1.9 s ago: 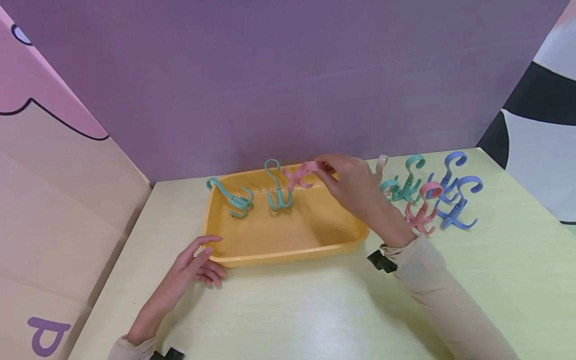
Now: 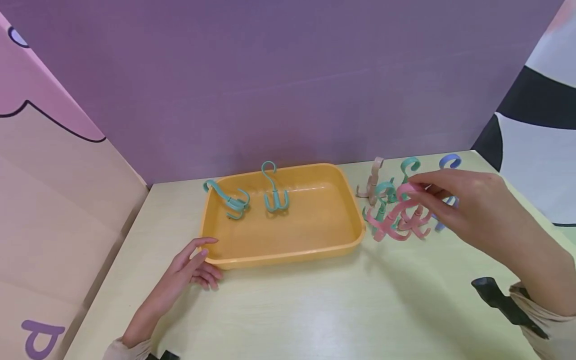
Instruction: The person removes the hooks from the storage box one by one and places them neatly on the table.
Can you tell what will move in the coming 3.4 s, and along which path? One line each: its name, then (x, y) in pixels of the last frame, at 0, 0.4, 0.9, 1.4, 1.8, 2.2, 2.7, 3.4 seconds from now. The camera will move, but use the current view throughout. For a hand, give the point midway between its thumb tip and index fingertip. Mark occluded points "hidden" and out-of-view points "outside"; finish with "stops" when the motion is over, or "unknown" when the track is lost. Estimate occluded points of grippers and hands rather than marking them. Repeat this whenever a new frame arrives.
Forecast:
pink plastic four-prong hook: (394, 214) (404, 229) (388, 240) (387, 251) stops
right hand: (412, 196) (411, 214) (399, 225) (406, 218) (393, 217) (367, 216) (318, 196) (277, 167)

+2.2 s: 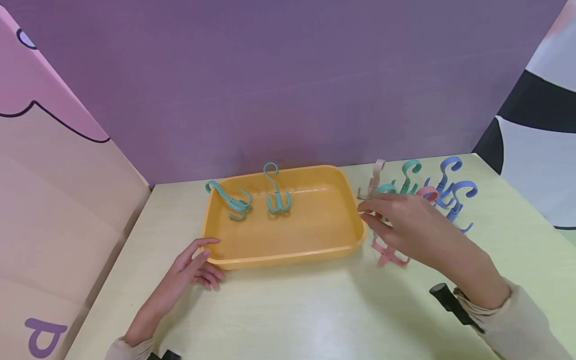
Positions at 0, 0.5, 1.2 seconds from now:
right hand: (368, 217) (320, 197) (280, 169)

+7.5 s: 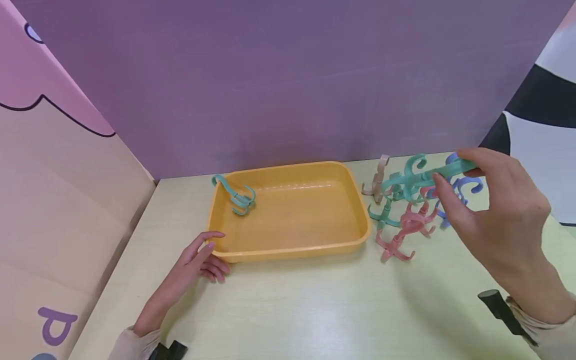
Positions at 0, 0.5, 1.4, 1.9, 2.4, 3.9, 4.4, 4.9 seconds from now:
teal plastic four-prong hook: (425, 179) (462, 201) (447, 244) stops
right hand: (454, 165) (483, 187) (463, 225) (465, 224) (456, 220) (286, 197) (252, 177) (231, 177)

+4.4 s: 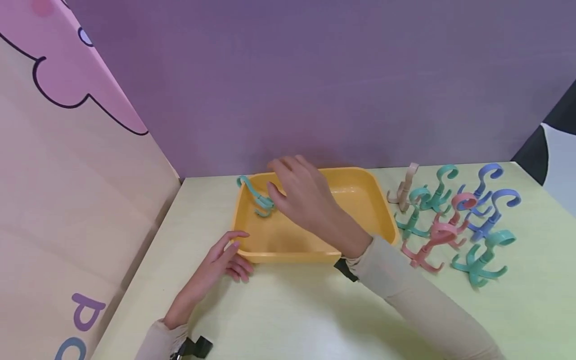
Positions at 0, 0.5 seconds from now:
right hand: (282, 178) (258, 179)

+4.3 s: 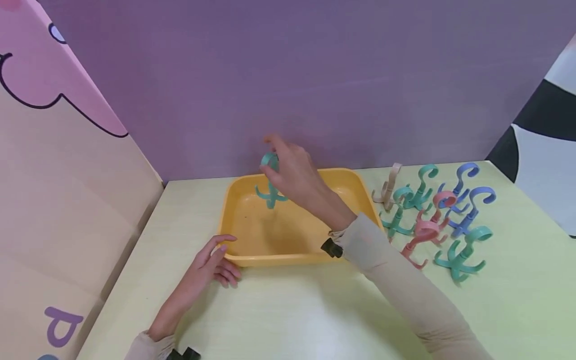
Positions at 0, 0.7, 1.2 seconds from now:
teal plastic four-prong hook: (271, 184) (282, 201) (326, 199)
right hand: (275, 156) (287, 180) (332, 180)

